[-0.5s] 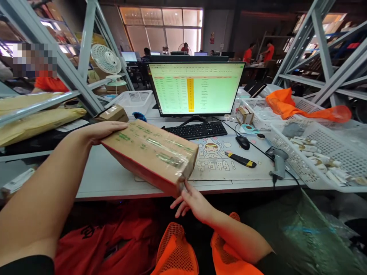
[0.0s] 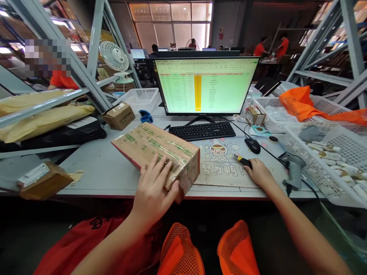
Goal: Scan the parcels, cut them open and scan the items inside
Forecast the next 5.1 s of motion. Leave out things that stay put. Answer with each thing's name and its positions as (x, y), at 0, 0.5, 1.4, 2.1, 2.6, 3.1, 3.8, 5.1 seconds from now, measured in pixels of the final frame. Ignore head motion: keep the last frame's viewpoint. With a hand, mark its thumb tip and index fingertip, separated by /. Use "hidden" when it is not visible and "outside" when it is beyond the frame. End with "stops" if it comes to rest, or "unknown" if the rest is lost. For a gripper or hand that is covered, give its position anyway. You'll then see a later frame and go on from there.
brown cardboard parcel with red print: (158, 157) (160, 155) (157, 155) (163, 157) (164, 158) (158, 158) (154, 158) (146, 156)
black and yellow utility knife: (245, 162) (191, 186) (193, 179) (198, 186) (218, 161) (247, 177) (184, 190) (192, 167)
left hand: (177, 184)/(178, 166) (177, 183)/(172, 165) (175, 182)/(171, 167) (166, 184)/(170, 171) (166, 185)/(171, 172) unknown
right hand: (245, 166)/(246, 163) (197, 195)/(192, 177) (200, 183)/(195, 167) (203, 195)/(198, 177) (216, 166)/(213, 153) (246, 179)/(244, 171) (188, 199)/(184, 181) (194, 174)/(190, 162)

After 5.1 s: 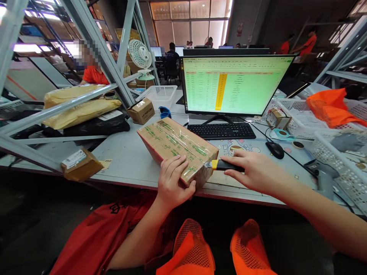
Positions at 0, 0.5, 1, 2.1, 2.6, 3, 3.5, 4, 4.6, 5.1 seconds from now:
brown cardboard parcel with red print: (178, 150) (180, 155) (217, 166) (236, 166) (234, 165) (236, 165) (229, 171) (232, 169) (232, 171) (235, 171)
black and yellow utility knife: (224, 165) (276, 153) (261, 168) (332, 166) (252, 161) (336, 159) (272, 160) (324, 160) (284, 153) (303, 164)
left hand: (192, 178)/(189, 164) (175, 170)/(176, 155) (187, 177)/(183, 161) (215, 192)/(217, 183) (217, 190)/(218, 180) (214, 192)/(217, 181) (237, 155)/(241, 139) (236, 156)/(242, 144) (238, 151)/(243, 146) (241, 152)/(240, 140)
right hand: (224, 172)/(218, 160) (271, 154)/(268, 148) (262, 172)/(249, 157) (332, 162)/(328, 160) (251, 166)/(247, 158) (333, 158)/(332, 159) (268, 163)/(263, 161) (325, 162)/(318, 158) (286, 156)/(279, 153) (297, 162)/(297, 160)

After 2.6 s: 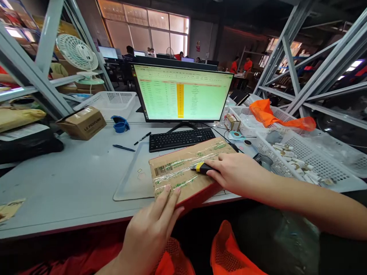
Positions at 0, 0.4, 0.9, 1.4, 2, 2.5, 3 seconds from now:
brown cardboard parcel with red print: (192, 174) (194, 174) (190, 181) (193, 178) (192, 181) (196, 180) (198, 179)
black and yellow utility knife: (205, 169) (268, 153) (221, 164) (260, 155) (231, 156) (250, 160) (252, 169)
left hand: (175, 207)/(177, 194) (170, 211)/(176, 197) (196, 163)/(200, 146) (195, 165)/(201, 151) (196, 159)/(202, 153) (199, 159)/(199, 147) (200, 158)/(205, 147)
right hand: (206, 173)/(204, 165) (266, 152)/(266, 152) (220, 167)/(218, 165) (262, 157)/(258, 154) (233, 158)/(229, 155) (247, 159)/(247, 157) (213, 174)/(204, 159)

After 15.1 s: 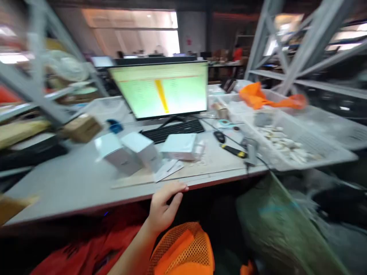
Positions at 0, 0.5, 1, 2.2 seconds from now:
white product box: (142, 150) (131, 149) stops
gray handheld barcode scanner: (251, 150) (251, 150) (251, 150) (255, 165)
left hand: (177, 192)/(184, 189) (145, 163)/(135, 153) (160, 171)/(160, 164) (150, 161)/(150, 165)

